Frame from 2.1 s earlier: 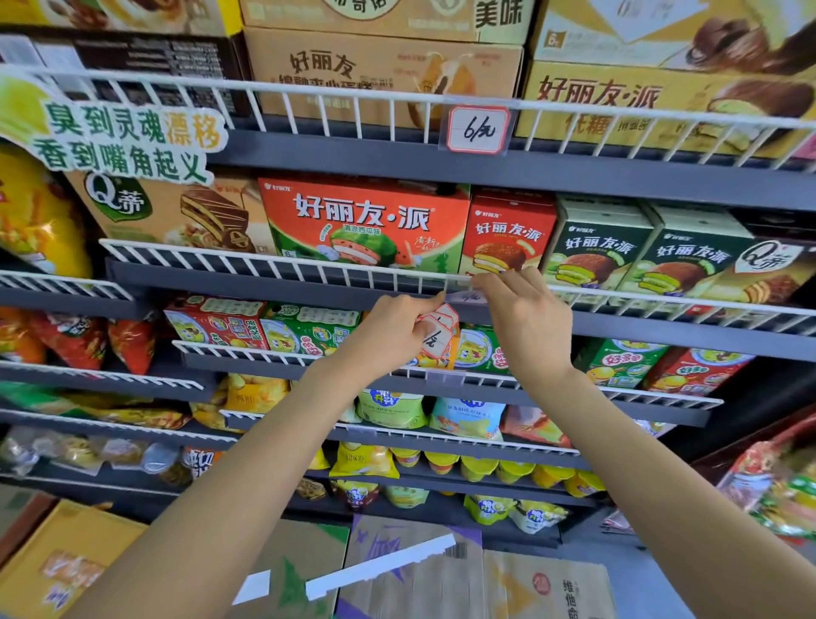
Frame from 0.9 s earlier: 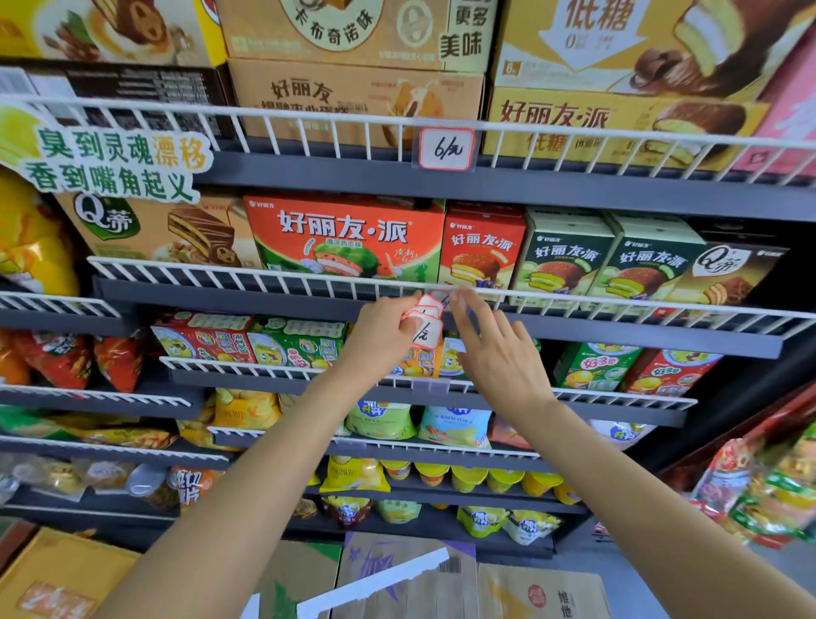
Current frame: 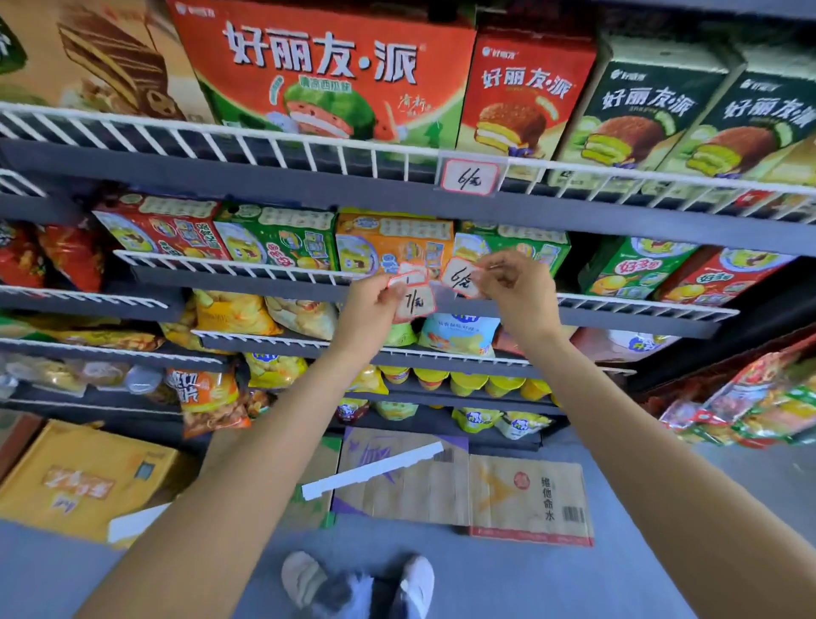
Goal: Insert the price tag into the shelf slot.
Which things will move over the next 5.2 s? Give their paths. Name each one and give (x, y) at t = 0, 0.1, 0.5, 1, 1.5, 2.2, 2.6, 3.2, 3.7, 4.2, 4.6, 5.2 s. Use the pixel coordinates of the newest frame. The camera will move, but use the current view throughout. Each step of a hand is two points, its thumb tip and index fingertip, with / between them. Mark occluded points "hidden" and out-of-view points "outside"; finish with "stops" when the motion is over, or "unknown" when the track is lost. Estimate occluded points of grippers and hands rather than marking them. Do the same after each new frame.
red-bordered 6 yuan price tag: (463, 277) (461, 285) (462, 290) (451, 289) (430, 291) (429, 294) (431, 293) (430, 294) hidden hidden hidden hidden
red-bordered 7 yuan price tag: (414, 301) (417, 315) (433, 325) (407, 340) (404, 341) (406, 335) (405, 330) (407, 326) (342, 300) (17, 333) outside outside
left hand: (402, 282)/(404, 299) (405, 296)/(413, 301) (423, 308)/(417, 287) (391, 320)/(413, 296) (385, 324)/(413, 299) (391, 318)/(416, 294) (388, 314)/(408, 268) (395, 305)/(407, 266) (327, 281)/(329, 275) outside outside outside
right hand: (475, 273)/(475, 271) (478, 286)/(473, 282) (481, 292)/(472, 291) (472, 284)/(463, 288) (463, 318)/(447, 302) (463, 335)/(453, 307) (462, 348)/(455, 301) (456, 335)/(444, 292) (343, 296)/(355, 294) (25, 322)/(16, 333) outside outside

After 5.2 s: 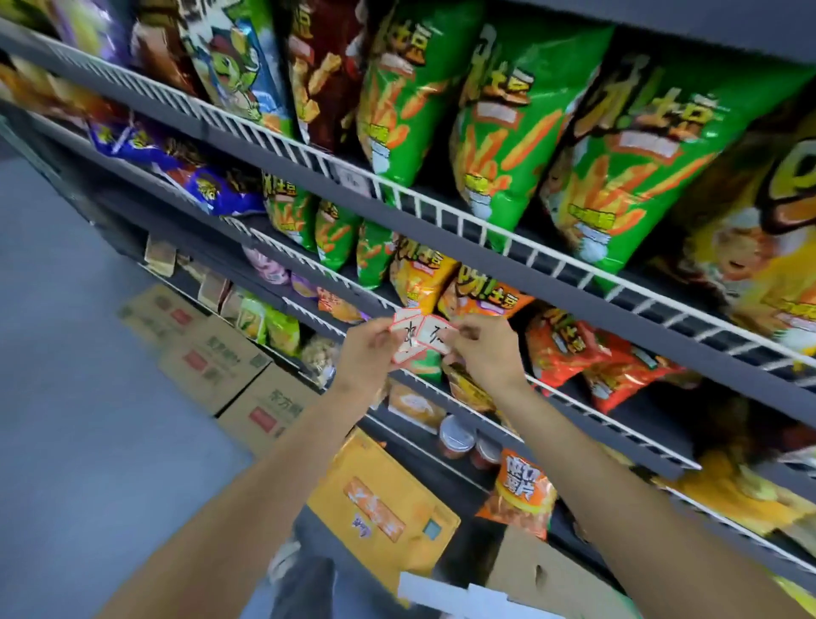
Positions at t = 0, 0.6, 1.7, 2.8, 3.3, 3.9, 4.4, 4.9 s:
red-bordered 7 yuan price tag: (437, 334) (372, 281) (358, 289) (358, 292) (360, 293) (361, 293) (358, 292) hidden
red-bordered 8 yuan price tag: (409, 337) (345, 298) (337, 321) (337, 319) (336, 317) (332, 308) (337, 303) (248, 257)
left hand: (399, 334)/(412, 330) (337, 293)/(344, 288) (329, 310)/(347, 291) (330, 312)/(347, 291) (330, 310)/(349, 286) (326, 299)/(350, 272) (331, 293)/(344, 277) (242, 257)/(247, 254)
right hand: (443, 329)/(444, 340) (384, 289)/(373, 305) (365, 290)/(369, 291) (381, 316)/(368, 303) (375, 322)/(369, 304) (363, 335)/(371, 298) (355, 320)/(365, 290) (254, 258)/(257, 254)

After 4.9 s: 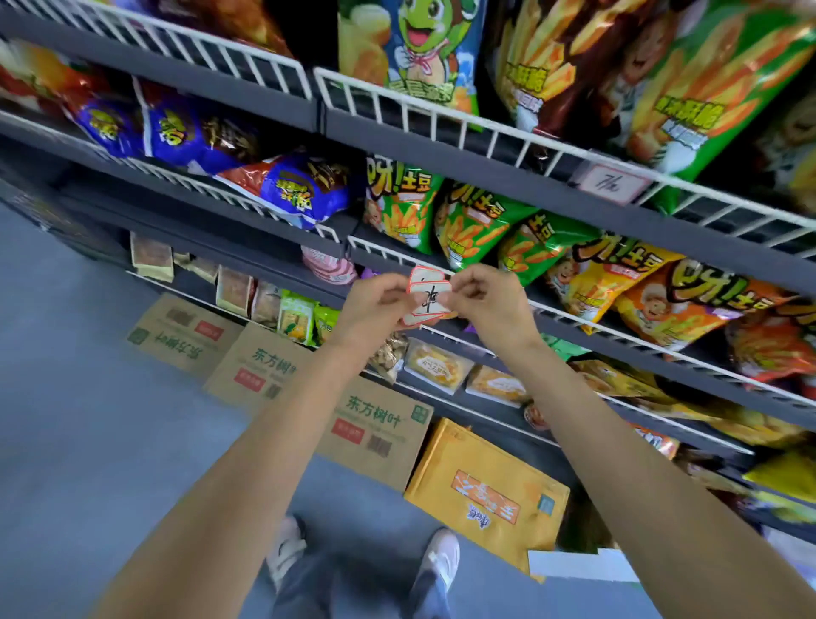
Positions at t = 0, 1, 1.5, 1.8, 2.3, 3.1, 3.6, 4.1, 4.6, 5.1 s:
red-bordered 8 yuan price tag: (430, 299) (16, 186) (25, 147) (45, 141) (51, 132) (57, 137) (76, 150) stops
red-bordered 9 yuan price tag: hidden outside (20, 161) (68, 165) (65, 166) (39, 187) (36, 187) (37, 186) (31, 167) (41, 171)
red-bordered 5 yuan price tag: hidden outside (17, 146) (67, 152) (65, 153) (45, 175) (43, 177) (44, 176) (35, 154) (45, 158)
left hand: (420, 299)/(426, 294) outside (2, 149)/(19, 148) (52, 154)/(61, 142) (51, 151)/(58, 135) (38, 174)/(55, 145) (39, 175)/(54, 141) (41, 175)/(55, 139) (30, 154)/(38, 121) (39, 158)/(44, 119)
right hand: (436, 298)/(447, 295) (21, 186)/(12, 175) (41, 146)/(25, 147) (57, 141)/(48, 142) (57, 130)/(56, 134) (61, 133)/(69, 135) (96, 161)/(79, 151) (103, 173)/(89, 153) (103, 186)/(82, 147) (92, 185)/(79, 147)

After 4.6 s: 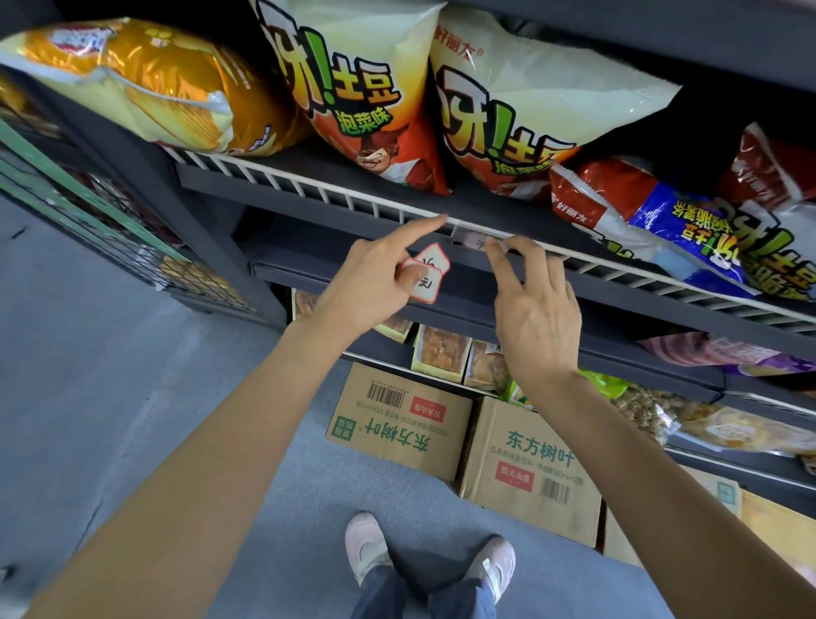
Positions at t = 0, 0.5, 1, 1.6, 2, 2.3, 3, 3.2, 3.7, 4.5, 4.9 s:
red-bordered 9 yuan price tag: (426, 285) (433, 287) (439, 291) (461, 298) (426, 309) (421, 307) (423, 303) (425, 302) (439, 296) (619, 362) outside
red-bordered 5 yuan price tag: (432, 262) (439, 266) (445, 269) (466, 275) (432, 288) (427, 288) (430, 283) (431, 282) (443, 274) (624, 328) outside
left hand: (420, 262)/(443, 205) (428, 266)/(442, 199) (428, 279)/(453, 213) (462, 286)/(457, 230) (410, 293)/(451, 243) (404, 287)/(450, 238) (411, 283)/(450, 232) (410, 282)/(451, 231) (425, 279)/(451, 225) (617, 340)/(617, 343) outside
right hand: (521, 300)/(505, 242) (497, 298)/(499, 241) (496, 273)/(511, 240) (502, 269)/(509, 241) (504, 235)/(526, 216) (500, 233)/(510, 219) (486, 236)/(505, 226) (488, 235)/(505, 222) (498, 252)/(510, 218) (627, 359)/(652, 358) outside

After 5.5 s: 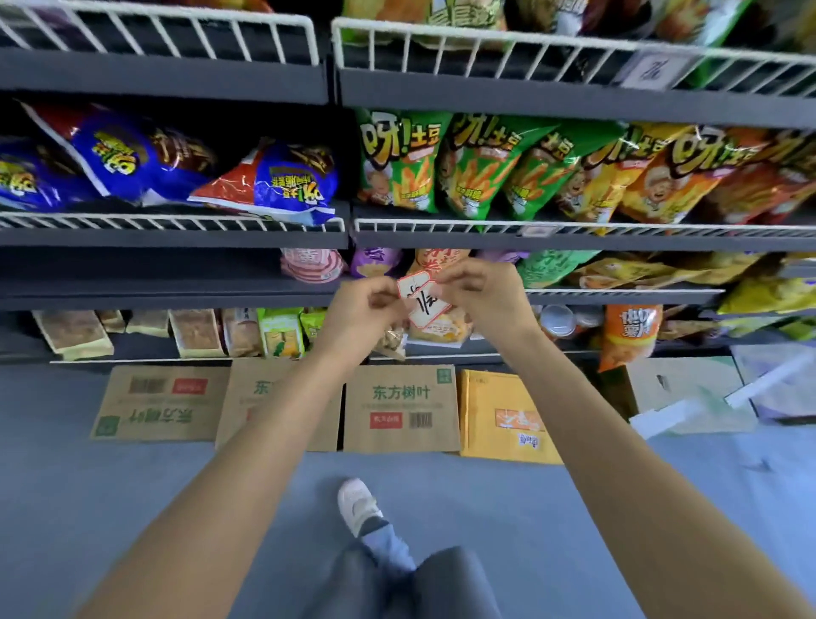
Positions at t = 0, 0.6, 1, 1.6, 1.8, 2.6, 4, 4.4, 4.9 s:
red-bordered 9 yuan price tag: (426, 301) (590, 301) (574, 319) (522, 314) (516, 301) (498, 289) (482, 297) (484, 297) (489, 295)
red-bordered 5 yuan price tag: (413, 287) (572, 293) (563, 314) (496, 320) (494, 311) (486, 319) (479, 321) (480, 320) (483, 313)
left hand: (415, 304)/(416, 301) (559, 300)/(570, 300) (559, 323)/(558, 322) (492, 324)/(491, 319) (492, 314)/(471, 294) (479, 322)/(474, 299) (473, 322)/(473, 298) (471, 324)/(471, 297) (477, 317)/(474, 313)
right hand: (430, 289)/(434, 285) (595, 293)/(607, 290) (575, 318)/(576, 309) (520, 308)/(522, 309) (518, 295)/(519, 297) (508, 286)/(503, 285) (505, 316)/(496, 299) (504, 313)/(499, 301) (507, 311)/(492, 298)

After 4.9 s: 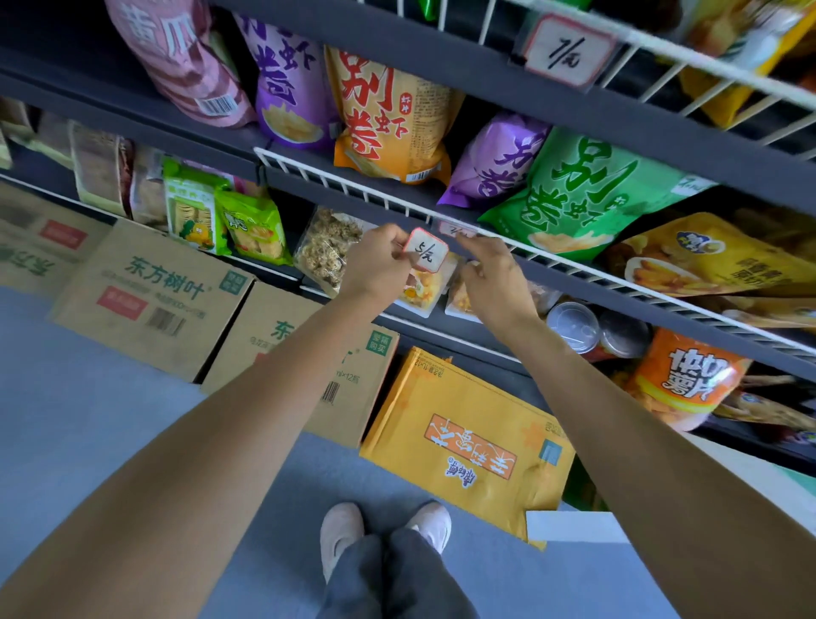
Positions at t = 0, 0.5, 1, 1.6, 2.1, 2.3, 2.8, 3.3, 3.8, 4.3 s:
red-bordered 5 yuan price tag: (426, 250) (675, 312) outside outside outside outside outside outside outside outside
left hand: (412, 252)/(412, 245) (649, 308)/(636, 307) outside outside outside outside outside outside outside outside
right hand: (469, 262)/(457, 234) (699, 317)/(702, 324) outside outside outside outside outside outside outside outside

